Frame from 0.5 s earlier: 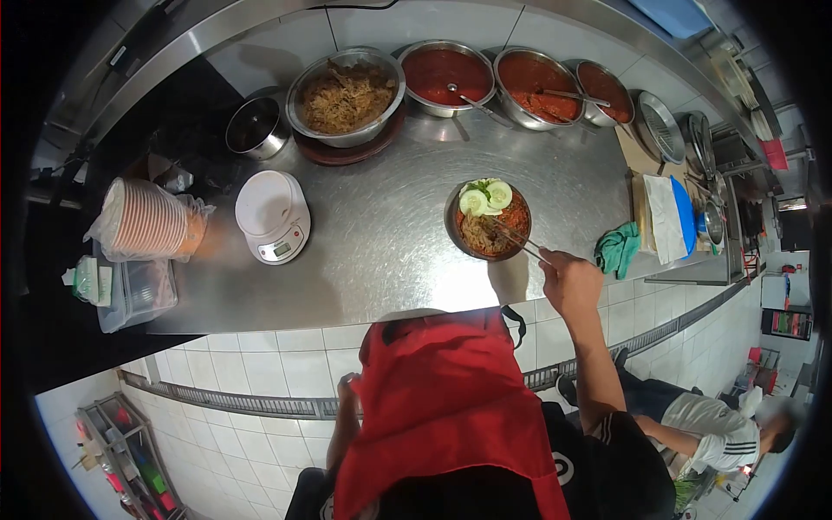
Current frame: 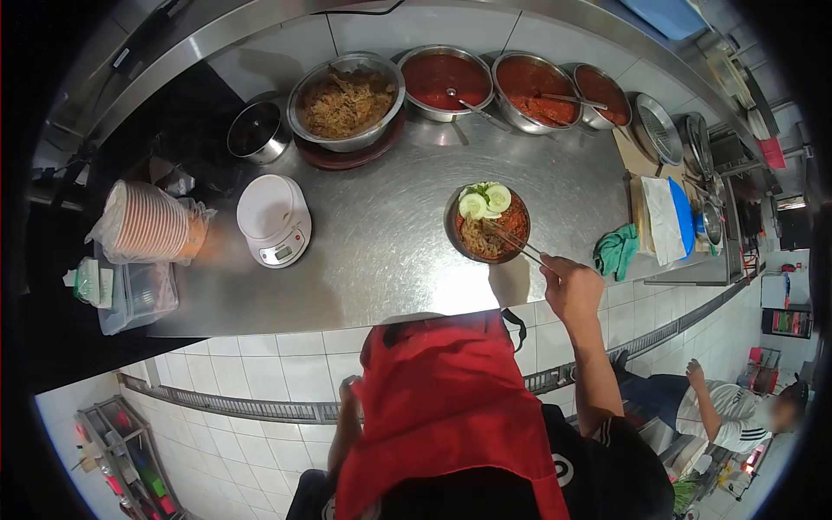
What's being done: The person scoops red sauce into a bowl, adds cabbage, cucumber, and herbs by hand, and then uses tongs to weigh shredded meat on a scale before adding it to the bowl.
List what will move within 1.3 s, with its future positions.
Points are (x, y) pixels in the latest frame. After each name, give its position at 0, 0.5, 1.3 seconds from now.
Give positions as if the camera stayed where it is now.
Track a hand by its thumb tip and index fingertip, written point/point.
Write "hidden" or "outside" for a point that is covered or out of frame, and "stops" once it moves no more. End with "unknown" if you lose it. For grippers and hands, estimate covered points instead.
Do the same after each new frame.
metal tongs: (516, 243) (506, 245) (355, 95)
left hand: (358, 376)/(358, 374) (361, 382)/(358, 378) (369, 393)/(368, 393)
right hand: (548, 270)/(544, 258) (535, 269)/(533, 257) (378, 112)/(381, 94)

